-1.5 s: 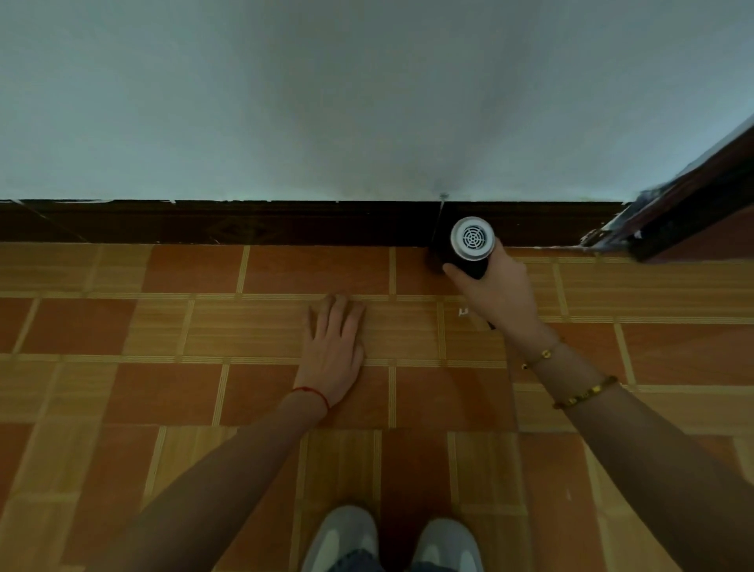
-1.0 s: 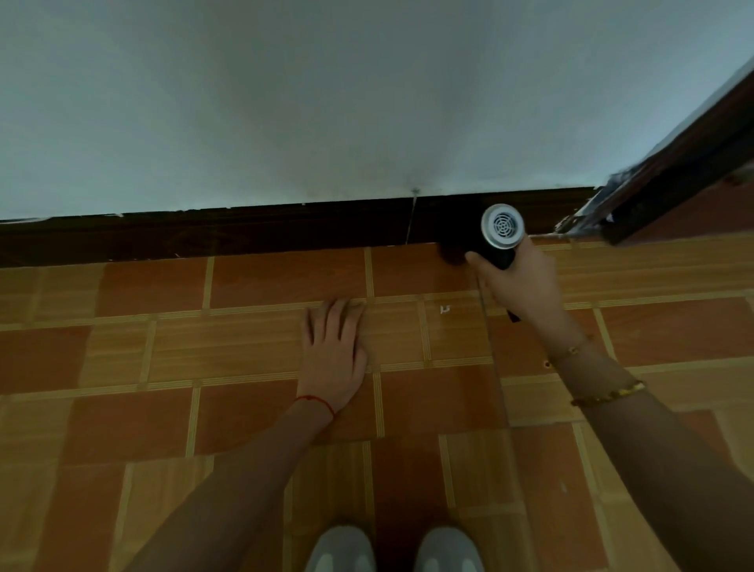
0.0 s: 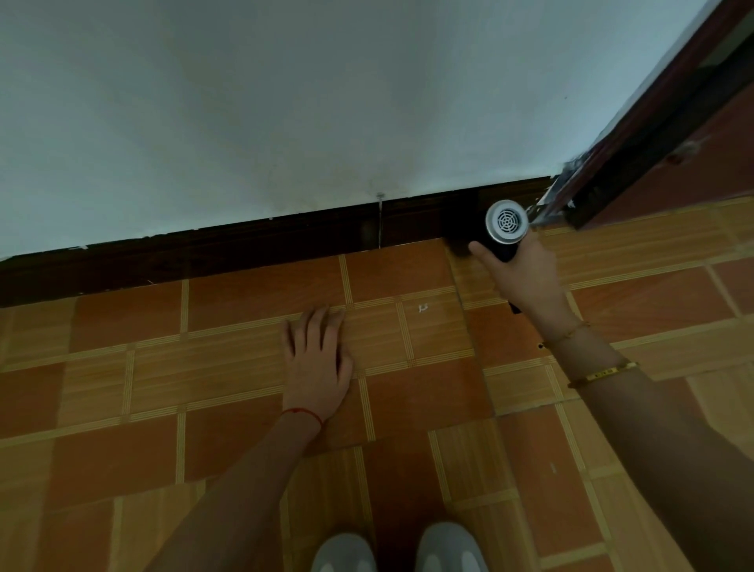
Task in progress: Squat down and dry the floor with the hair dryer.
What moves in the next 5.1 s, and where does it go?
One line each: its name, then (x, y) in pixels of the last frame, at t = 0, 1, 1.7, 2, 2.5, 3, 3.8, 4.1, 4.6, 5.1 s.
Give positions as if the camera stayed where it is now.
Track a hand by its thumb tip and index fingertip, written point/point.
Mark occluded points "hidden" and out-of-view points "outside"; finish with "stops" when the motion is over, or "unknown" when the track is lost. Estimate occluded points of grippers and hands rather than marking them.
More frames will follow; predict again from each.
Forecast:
black cordless hair dryer: (498, 231) (570, 232) (530, 235) (513, 238) (496, 242) (506, 275) (518, 244) (568, 237) (568, 236) (578, 235)
left hand: (343, 347)/(337, 318) (342, 348)/(337, 318) (343, 348)/(337, 318) (344, 348)/(337, 318) (343, 347)/(337, 318) (344, 348)/(337, 319) (364, 339)/(357, 308) stops
right hand: (473, 244)/(503, 221) (537, 228)/(566, 239) (504, 243)/(525, 245) (487, 253)/(518, 230) (472, 259)/(500, 234) (490, 295)/(505, 289) (491, 256)/(523, 235) (540, 243)/(585, 232) (537, 240)/(584, 230) (546, 235)/(595, 229)

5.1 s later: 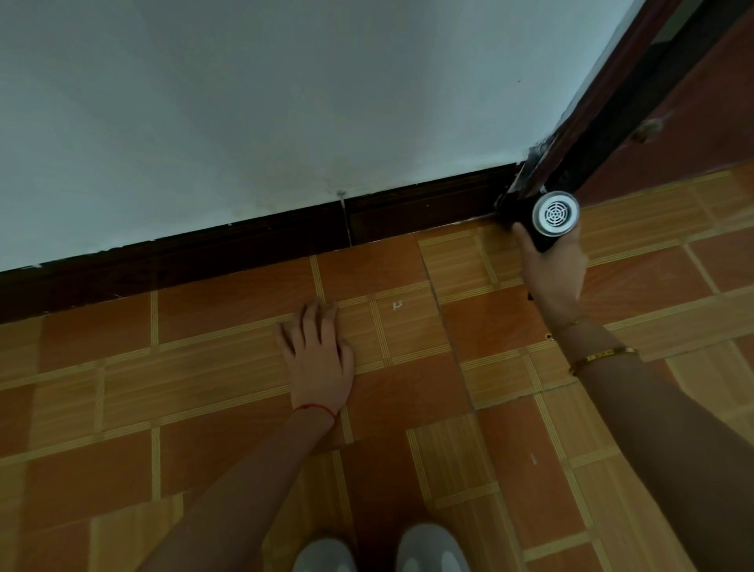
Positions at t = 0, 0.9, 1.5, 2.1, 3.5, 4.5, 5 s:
black cordless hair dryer: (548, 221) (402, 252) (370, 258) (473, 235) (568, 216) (526, 222) (485, 230)
left hand: (339, 338)/(331, 308) (322, 346)/(310, 317) (314, 350)/(303, 318) stops
right hand: (515, 223)/(565, 214) (381, 269)/(415, 233) (352, 274)/(382, 235) (442, 247)/(485, 221) (531, 212)/(571, 212) (493, 229)/(531, 217) (461, 243)/(503, 218)

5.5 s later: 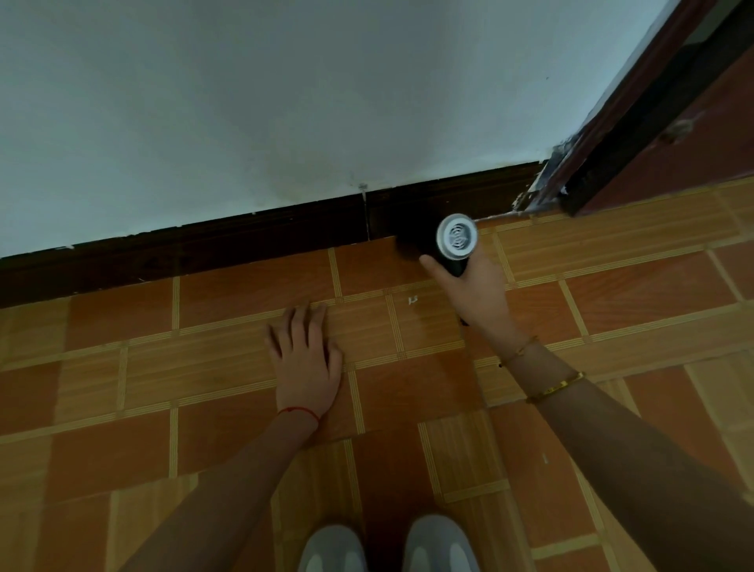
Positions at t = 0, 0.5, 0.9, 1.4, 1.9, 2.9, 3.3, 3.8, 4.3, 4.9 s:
black cordless hair dryer: (449, 243) (399, 250) (484, 236) (461, 268) (488, 260) (377, 248) (306, 269) (347, 258) (323, 260) (215, 273)
left hand: (331, 342)/(319, 311) (330, 342)/(319, 310) (329, 341)/(319, 311) (330, 341)/(319, 312) (330, 342)/(318, 312) (270, 369)/(262, 339) (246, 384)/(233, 354) stops
right hand: (422, 258)/(451, 234) (378, 267)/(408, 233) (453, 247)/(488, 228) (443, 287)/(457, 271) (463, 275)/(481, 275) (351, 268)/(384, 233) (286, 288)/(315, 246) (321, 277)/(354, 240) (299, 281)/(328, 239) (189, 296)/(220, 246)

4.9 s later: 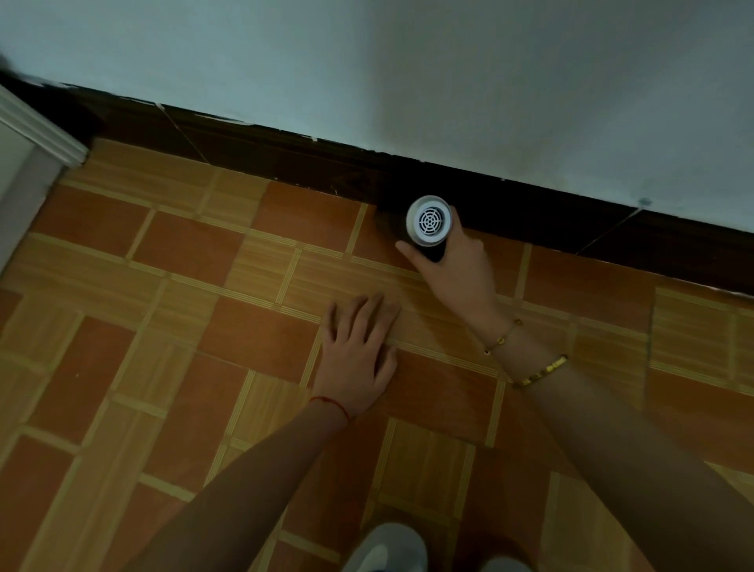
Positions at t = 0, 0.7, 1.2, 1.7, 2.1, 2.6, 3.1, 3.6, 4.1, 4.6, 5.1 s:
black cordless hair dryer: (425, 226) (382, 208) (372, 208) (504, 253) (580, 274) (635, 295) (676, 318) (705, 334) (634, 365) (591, 357) outside
left hand: (393, 345)/(393, 305) (391, 343)/(391, 303) (389, 344)/(389, 307) (390, 349)/(391, 308) (392, 348)/(391, 309) (406, 345)/(391, 321) (468, 353)/(469, 317) (476, 361)/(480, 326) (480, 367)/(482, 342) (465, 368)/(473, 350) (491, 327)/(493, 315)
right hand: (398, 240)/(438, 201) (356, 224)/(387, 187) (348, 225)/(380, 185) (474, 268)/(507, 235) (545, 286)/(589, 258) (599, 304)/(644, 286) (641, 324)/(666, 312) (672, 334)/(665, 355) (628, 359)/(608, 387) (596, 360)/(562, 370) outside/(725, 352)

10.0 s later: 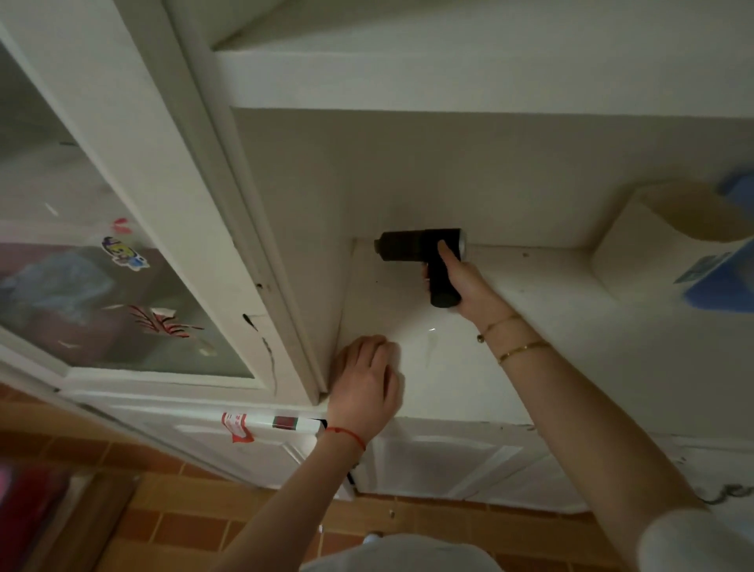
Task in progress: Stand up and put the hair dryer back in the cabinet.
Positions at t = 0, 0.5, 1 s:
black cordless hair dryer: (432, 252) (401, 241) (400, 243)
right hand: (437, 244)/(425, 260) (406, 233)/(410, 258) (406, 238)/(429, 271)

